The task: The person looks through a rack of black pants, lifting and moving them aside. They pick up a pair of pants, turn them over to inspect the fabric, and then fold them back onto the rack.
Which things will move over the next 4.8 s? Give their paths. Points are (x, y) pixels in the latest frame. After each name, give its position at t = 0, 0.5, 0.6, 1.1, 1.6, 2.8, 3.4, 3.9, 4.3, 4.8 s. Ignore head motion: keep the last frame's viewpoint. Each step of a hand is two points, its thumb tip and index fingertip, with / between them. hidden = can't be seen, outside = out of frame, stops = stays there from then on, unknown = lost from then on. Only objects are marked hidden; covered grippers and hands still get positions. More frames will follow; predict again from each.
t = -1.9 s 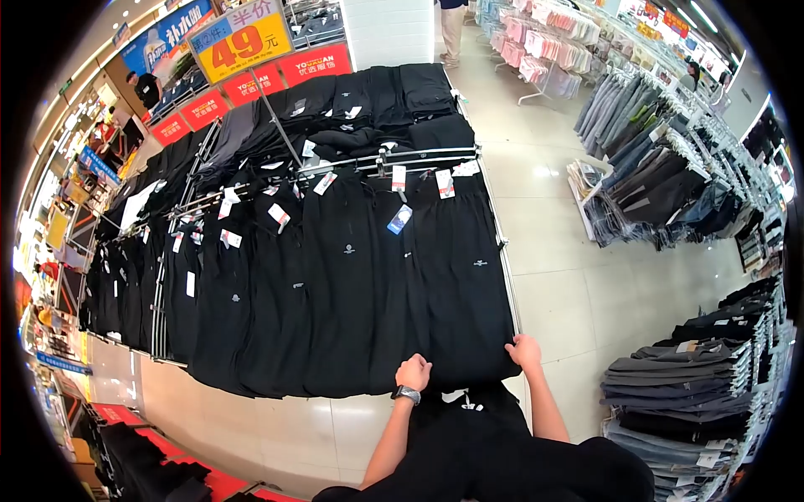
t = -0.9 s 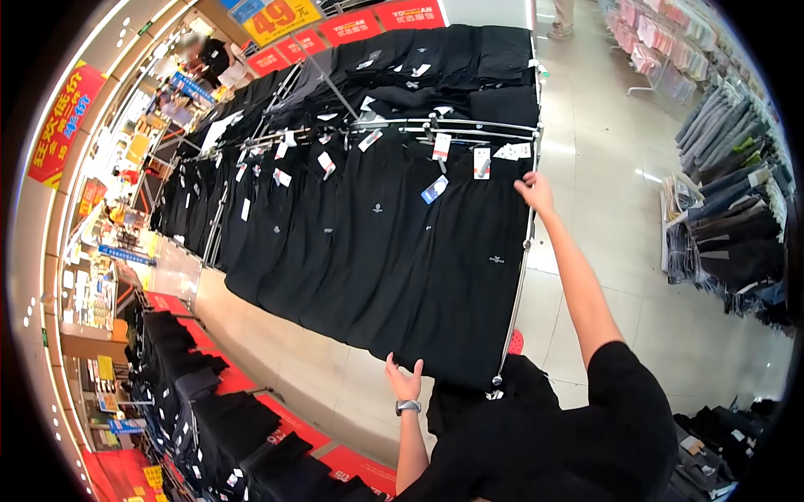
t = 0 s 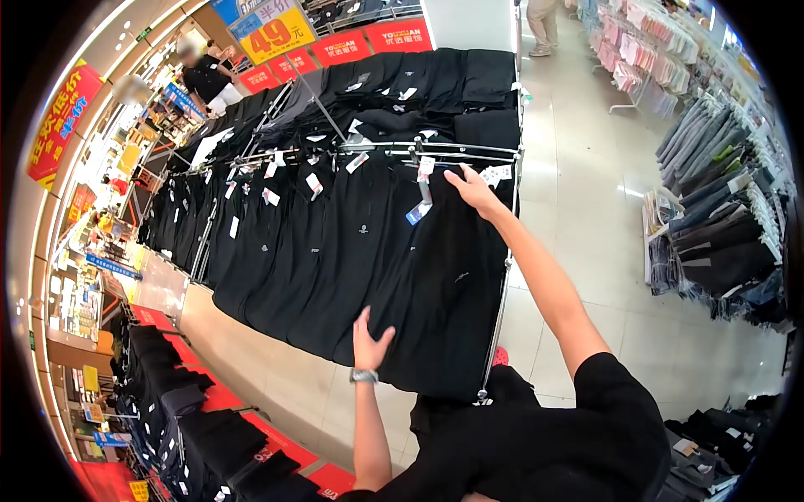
black pants with small logo: (446, 286) (446, 305) (448, 307) (450, 298) (464, 283) (457, 278) (452, 287) (453, 293) (452, 295) (447, 298)
left hand: (392, 331)/(368, 308) (418, 264)/(411, 241) (421, 280)/(416, 259) (419, 245)/(415, 230) (439, 207)/(439, 204) (424, 234)/(415, 224) (414, 335)/(409, 335) (397, 328)/(394, 330) (397, 362)/(389, 354) (392, 385)/(384, 383)
right hand: (445, 172)/(459, 164) (473, 193)/(477, 187) (490, 197)/(491, 194) (494, 204)/(491, 203) (507, 192)/(502, 196) (510, 219)/(524, 216) (477, 337)/(487, 342) (493, 339)/(496, 345) (469, 376)/(475, 384) (446, 318)/(458, 302)

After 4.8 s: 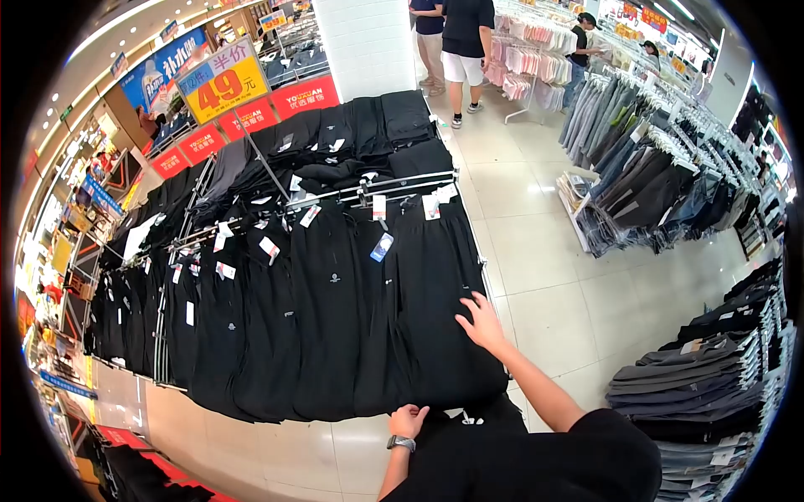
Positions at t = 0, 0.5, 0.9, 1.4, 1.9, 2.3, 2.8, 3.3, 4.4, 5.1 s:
left hand: (428, 407)/(417, 411) (429, 404)/(420, 412) (427, 405)/(420, 411) (427, 404)/(421, 409) (426, 403)/(421, 407) (421, 413)/(415, 409) (394, 437)/(382, 427) (344, 470)/(343, 472) (278, 479)/(282, 480) (199, 402)/(198, 398)
right hand: (460, 317)/(464, 300) (422, 241)/(419, 225) (412, 237)/(415, 216) (413, 235)/(413, 212) (407, 234)/(414, 214) (426, 337)/(429, 311) (428, 408)/(428, 381) (416, 389)/(424, 370) (245, 384)/(251, 371) (226, 388)/(236, 390)

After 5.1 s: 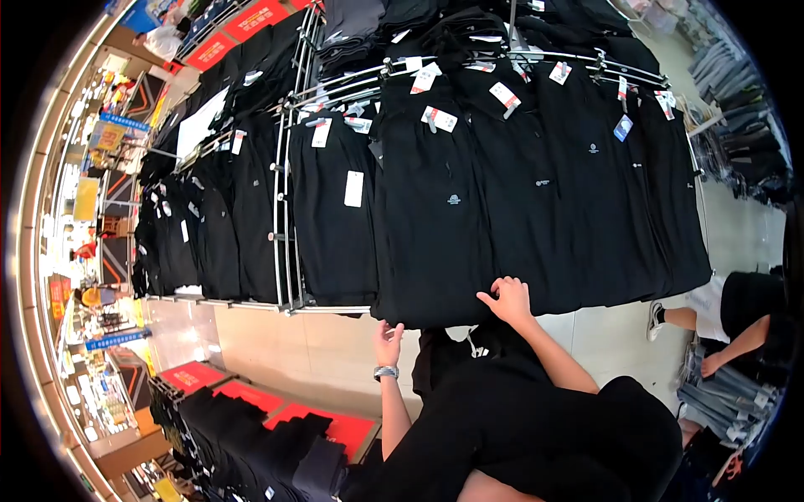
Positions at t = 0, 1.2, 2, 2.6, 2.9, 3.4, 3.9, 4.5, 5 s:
black pants with white sticker: (337, 207) (337, 207) (337, 207) (335, 211) (329, 213) (318, 248) (340, 286) (330, 297) (324, 297)
left hand: (398, 325)/(385, 318) (331, 317)/(327, 306) (294, 148)/(287, 149) (305, 139)/(292, 136) (302, 139)/(294, 133) (274, 219)/(280, 194) (313, 314)/(323, 294) (322, 295)/(331, 276) (297, 280)/(295, 268)
right hand: (480, 295)/(495, 294) (368, 302)/(371, 294) (354, 299)/(359, 296) (349, 302)/(353, 298) (350, 307)/(353, 303) (353, 263)/(369, 240) (354, 274)/(339, 278) (318, 283)/(312, 271) (305, 289)/(317, 265)

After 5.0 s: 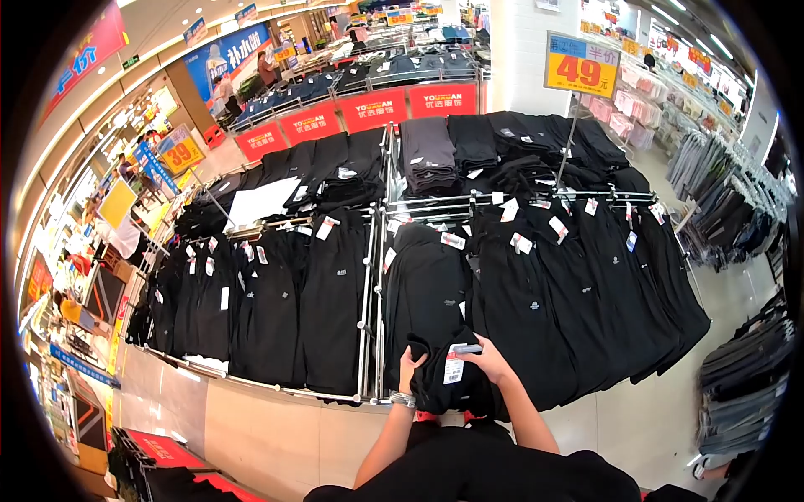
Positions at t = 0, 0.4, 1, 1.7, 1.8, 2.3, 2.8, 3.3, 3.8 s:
black pants with white sticker: (442, 376) (440, 383) (429, 352) (424, 355) (424, 357) (447, 378) (451, 384) (445, 385) (440, 384)
left hand: (430, 354)/(427, 344) (409, 361)/(410, 352) (368, 310)/(362, 317) (361, 322)/(355, 327) (362, 324)/(359, 328) (441, 345)/(435, 337) (462, 359)/(446, 362) (427, 349)/(407, 354) (442, 361)/(428, 333)
right hand: (457, 354)/(460, 338) (486, 348)/(474, 347) (499, 308)/(509, 313) (498, 313)/(506, 319) (497, 316)/(503, 318) (461, 328)/(466, 325) (479, 342)/(475, 343) (471, 344)/(469, 344) (447, 342)/(451, 333)

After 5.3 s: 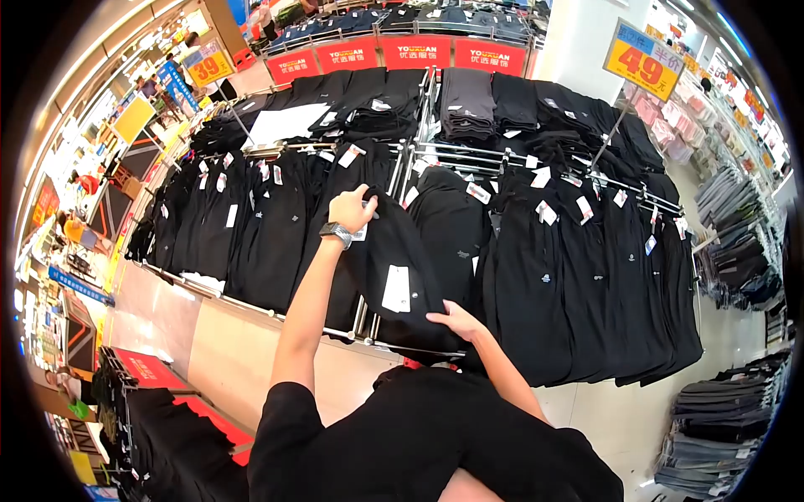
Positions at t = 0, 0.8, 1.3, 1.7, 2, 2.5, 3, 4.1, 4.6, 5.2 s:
black pants with white sticker: (400, 276) (432, 308) (442, 314) (444, 303) (433, 298) (430, 307) (427, 320) (434, 342) (419, 390) (429, 362)
left hand: (375, 197)/(367, 193) (440, 254)/(432, 245) (459, 267)/(461, 257) (419, 278)/(423, 260) (414, 244)/(413, 236) (443, 271)/(447, 260) (432, 287)/(434, 278) (381, 401)/(384, 398) (429, 370)/(418, 345) (428, 339)/(426, 338)
right hand: (428, 314)/(427, 307) (467, 305)/(475, 289) (466, 269)/(467, 263) (488, 254)/(486, 253) (481, 255)/(479, 252) (465, 285)/(467, 256) (434, 273)/(461, 278) (479, 238)/(504, 231) (401, 353)/(409, 331) (466, 343)/(469, 327)

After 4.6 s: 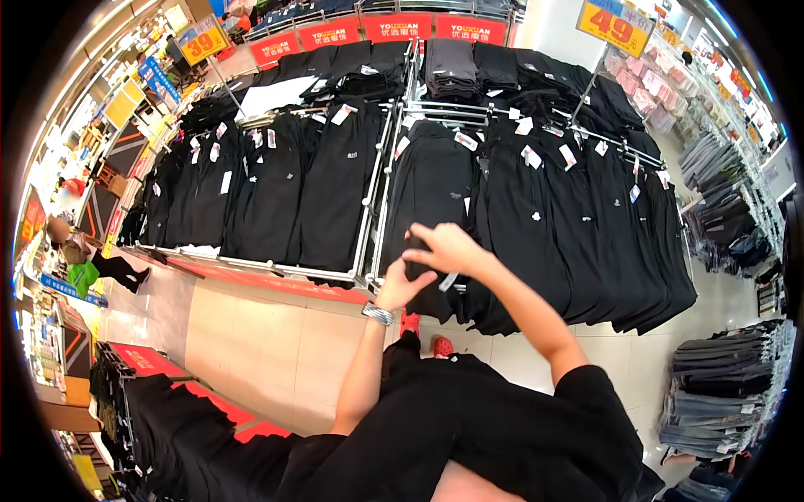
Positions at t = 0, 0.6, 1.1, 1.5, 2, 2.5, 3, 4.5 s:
black pants with white sticker: (427, 299) (434, 277) (443, 260) (440, 242) (414, 240) (415, 231) (407, 227) (404, 225)
left hand: (436, 277)/(422, 256) (432, 248)/(429, 249) (455, 232)/(443, 226) (436, 205)/(424, 179) (412, 212)/(409, 197) (378, 194)/(375, 177) (363, 184)/(348, 182) (357, 184)/(347, 182)
right hand: (408, 256)/(414, 235) (468, 258)/(469, 244) (459, 233)/(456, 222) (445, 220)/(438, 207) (426, 199)/(428, 185) (488, 184)/(492, 184) (491, 180)/(492, 181) (471, 174)/(476, 175)

